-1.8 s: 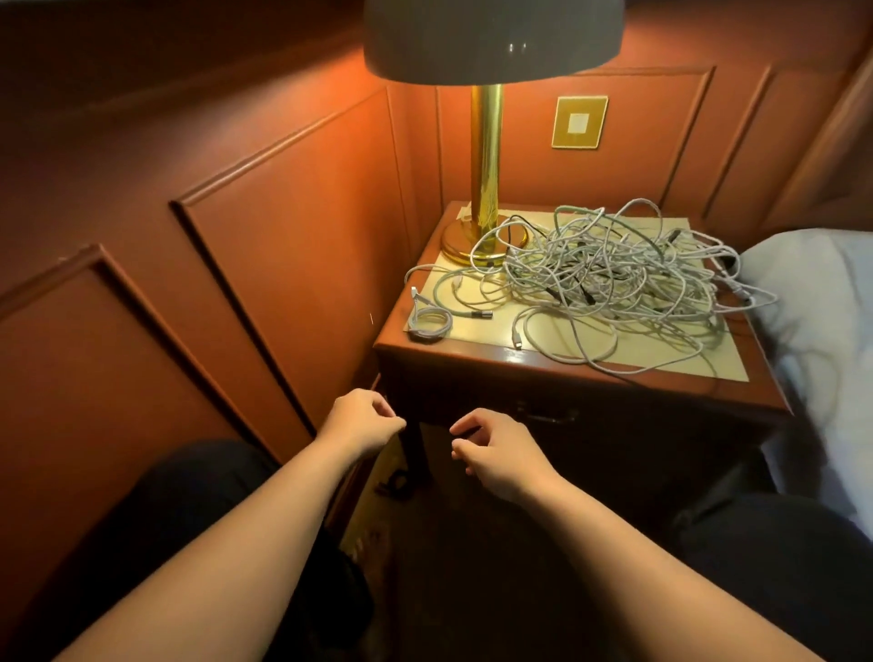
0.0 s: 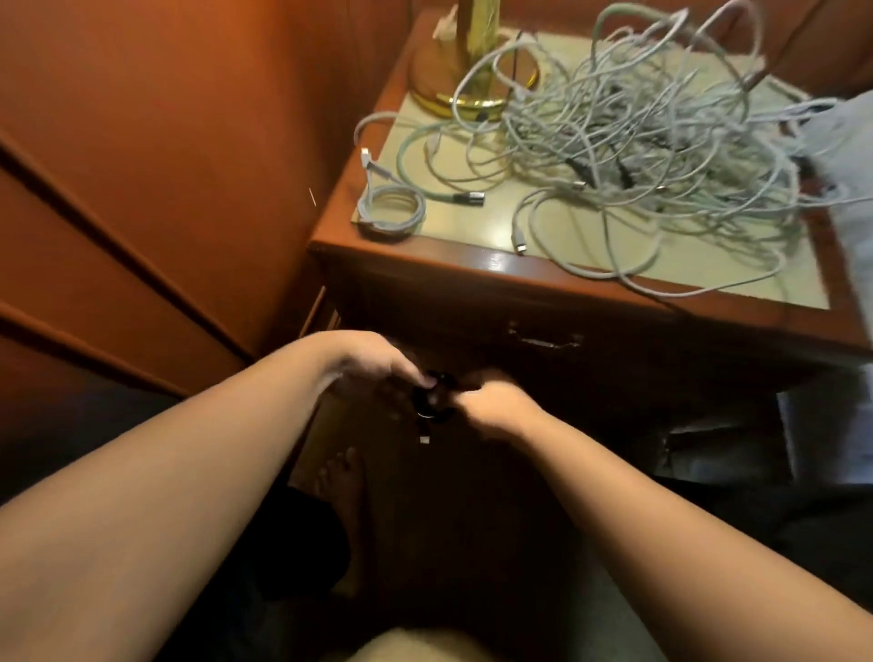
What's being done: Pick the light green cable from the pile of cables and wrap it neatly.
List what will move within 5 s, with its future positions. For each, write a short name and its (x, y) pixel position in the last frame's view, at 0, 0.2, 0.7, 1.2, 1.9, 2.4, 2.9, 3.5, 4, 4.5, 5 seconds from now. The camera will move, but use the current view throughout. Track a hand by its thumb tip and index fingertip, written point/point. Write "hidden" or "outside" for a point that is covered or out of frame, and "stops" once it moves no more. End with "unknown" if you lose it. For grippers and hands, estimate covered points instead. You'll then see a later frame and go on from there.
coiled black cable: (432, 396) (438, 354) (419, 171) (387, 172) (410, 165) stops
beige-gray USB cable: (457, 172) (457, 172) (457, 172) (457, 172) (457, 172) (457, 172) (499, 151) (544, 47) (530, 105) (540, 0) outside
left hand: (428, 388)/(431, 402) (435, 329)/(445, 343) (415, 157)/(408, 146) (387, 166)/(372, 164) (442, 137)/(430, 130) (459, 165)/(458, 163) (501, 154)/(492, 155) (545, 5)/(519, 41) (562, 129)/(558, 105) (578, 57)/(563, 75) outside/(504, 18)
right hand: (436, 393)/(442, 403) (447, 352)/(468, 375) (448, 197)/(446, 200) (422, 202)/(420, 195) (517, 190)/(516, 182) (518, 174)/(516, 159) (515, 170)/(501, 134) (533, 117)/(531, 120) (534, 141)/(531, 132) (538, 126)/(547, 124) (543, 138)/(539, 126)

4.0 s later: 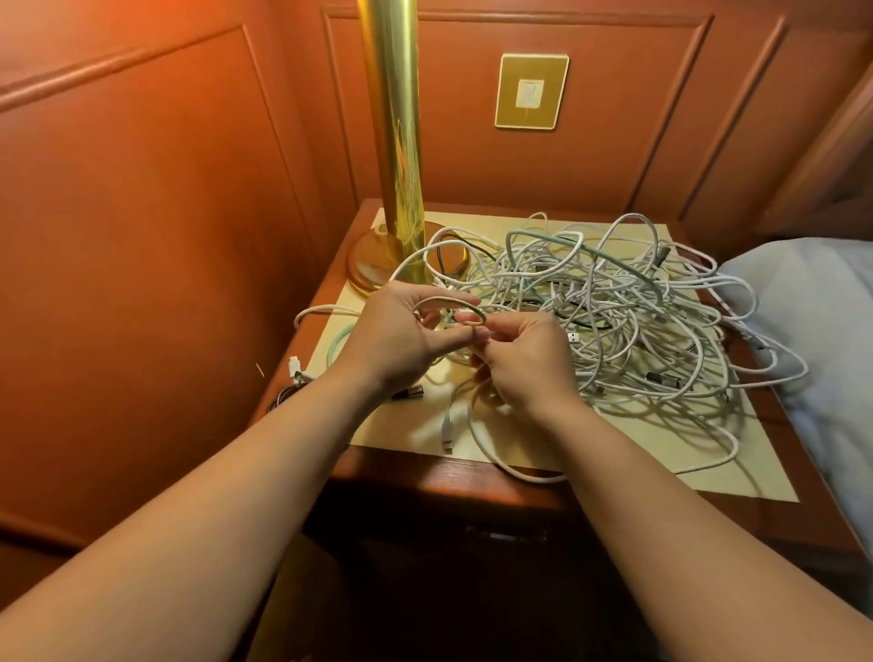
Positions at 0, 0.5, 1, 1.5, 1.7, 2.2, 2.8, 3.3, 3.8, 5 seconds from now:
beige-gray USB cable: (454, 304) (446, 229) (380, 213) (470, 329) (477, 339) (403, 241) (487, 313) (501, 332) (428, 231) (515, 341)
left hand: (485, 333)/(479, 308) (485, 284)/(476, 292) (402, 214)/(415, 245) (476, 313)/(454, 342) (469, 324)/(461, 353) (412, 238)/(403, 275) (509, 295)/(501, 295) (513, 316)/(514, 317) (448, 233)/(452, 241) (517, 319)/(513, 328)
right hand: (465, 330)/(461, 322) (465, 323)/(474, 317) (471, 333)/(466, 321) (464, 336)/(467, 330) (464, 336)/(468, 327) (498, 322)/(505, 319) (498, 330)/(505, 327) (501, 342)/(506, 341) (520, 324)/(527, 320) (529, 323)/(536, 319)

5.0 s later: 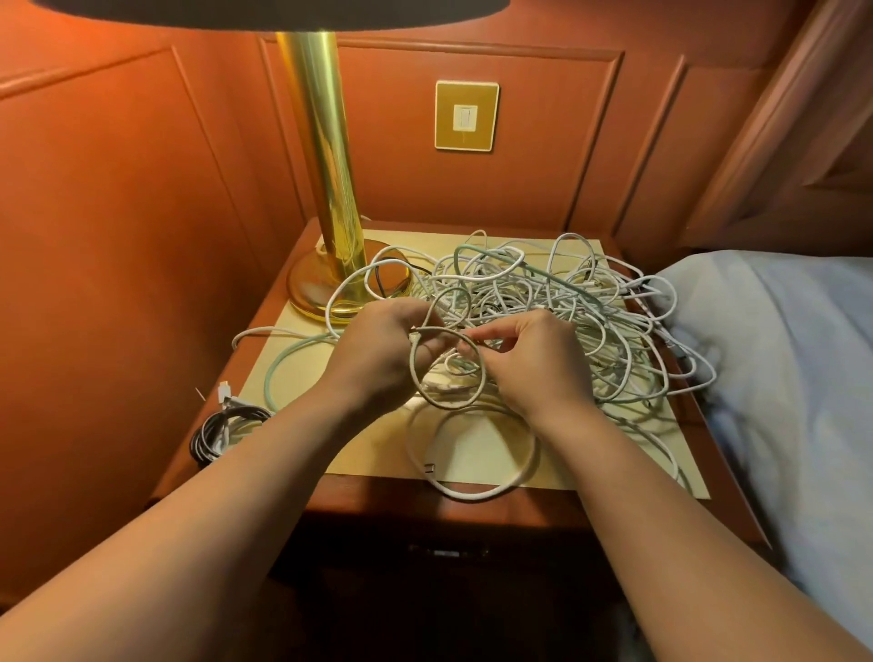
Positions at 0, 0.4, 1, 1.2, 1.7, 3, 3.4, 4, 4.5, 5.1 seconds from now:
beige-gray USB cable: (447, 358) (312, 239) (463, 346) (476, 348) (336, 237) outside outside outside outside outside
left hand: (448, 335)/(443, 344) (325, 226)/(342, 247) (476, 343)/(469, 333) (477, 338)/(479, 337) (375, 239)/(377, 239) outside/(423, 598) outside (304, 560)/outside (372, 570)/(394, 651) (372, 556)/(348, 640)
right hand: (462, 339)/(470, 335) (459, 344)/(473, 339) (475, 353)/(475, 344) (479, 359)/(480, 346) (469, 336)/(479, 335) (485, 489)/(461, 502) outside (363, 656)/outside outside (402, 642)/outside

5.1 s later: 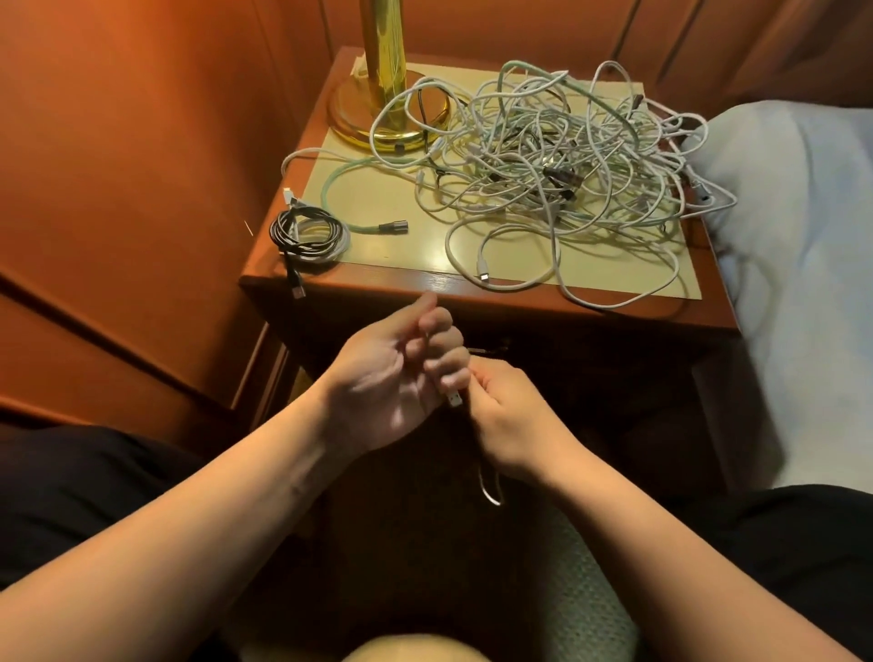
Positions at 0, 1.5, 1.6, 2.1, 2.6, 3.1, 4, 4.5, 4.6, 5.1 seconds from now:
beige-gray USB cable: (461, 388) (465, 372) (443, 360) (436, 357) (463, 376) (433, 365) (455, 367) (459, 349) (461, 335) (432, 342)
left hand: (436, 294)/(426, 329) (470, 314)/(475, 355) (435, 289)/(448, 309) (455, 313)/(465, 355) (478, 326)/(478, 404) (434, 296)/(436, 315) (474, 311)/(452, 408) (471, 306)/(424, 362) (475, 285)/(435, 348) (422, 254)/(423, 330)
right hand: (452, 365)/(440, 402) (471, 339)/(452, 375) (450, 359)/(451, 407) (440, 380)/(455, 410) (490, 326)/(506, 348) (446, 360)/(455, 409) (503, 325)/(503, 367) (477, 346)/(465, 365) (478, 330)/(471, 354) (450, 338)/(448, 354)

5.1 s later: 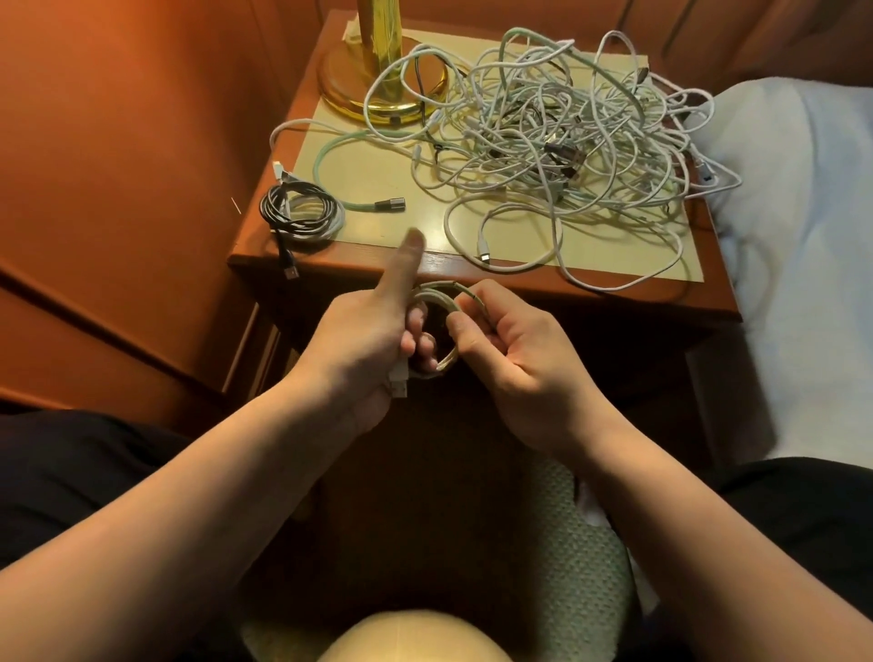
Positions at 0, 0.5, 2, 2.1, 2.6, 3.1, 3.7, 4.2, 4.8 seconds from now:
beige-gray USB cable: (435, 325) (416, 317) (443, 341) (448, 343) (457, 365) (462, 424) (444, 380) (460, 343) (481, 373)
left hand: (424, 232)/(425, 312) (396, 253)/(381, 303) (427, 279)/(407, 328) (435, 284)/(416, 336) (449, 304)/(426, 356) (483, 373)/(459, 441) (461, 307)/(415, 358) (460, 277)/(458, 344) (515, 287)/(499, 261)
right hand: (453, 320)/(450, 337) (464, 353)/(459, 373) (467, 349)/(439, 364) (443, 358)/(438, 378) (429, 432)/(432, 420) (410, 465)/(417, 434) (391, 456)/(429, 440) (462, 351)/(450, 349) (496, 323)/(498, 361)

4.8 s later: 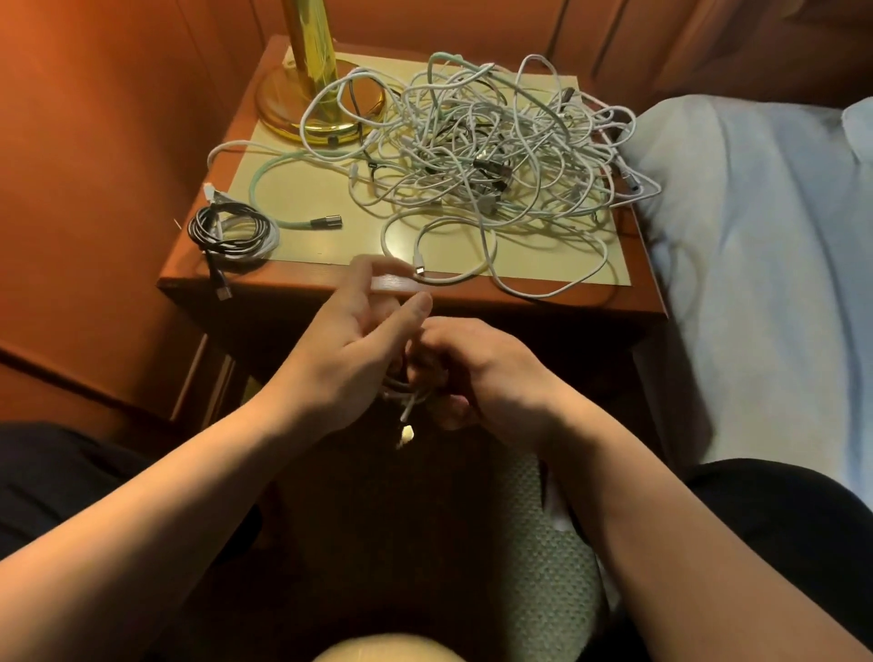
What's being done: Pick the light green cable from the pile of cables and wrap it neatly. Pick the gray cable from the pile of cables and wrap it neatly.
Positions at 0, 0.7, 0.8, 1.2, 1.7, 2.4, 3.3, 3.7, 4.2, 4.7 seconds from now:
beige-gray USB cable: (404, 384) (386, 323) (382, 318) (363, 321) (385, 331) (372, 332) (328, 260) (324, 250) (352, 229) hidden
loose white cable: (436, 248) (436, 248) (436, 248) (436, 248) (436, 248) (436, 248) (436, 248) (436, 248) (415, 237) (425, 226)
left hand: (430, 297)/(419, 273) (379, 372)/(388, 357) (375, 346)/(390, 342) (393, 392)/(411, 332) (391, 335)/(356, 374) (374, 349)/(330, 395) (325, 243)/(298, 251) (347, 276)/(327, 263) (395, 230)/(376, 231) (426, 196)/(398, 236)
right hand: (418, 333)/(418, 370) (421, 287)/(439, 328) (419, 285)/(438, 325) (399, 294)/(394, 340) (410, 279)/(414, 334) (389, 271)/(379, 302) (328, 255)/(350, 271) (404, 193)/(412, 224) (416, 251)/(428, 259) (421, 236)/(431, 233)

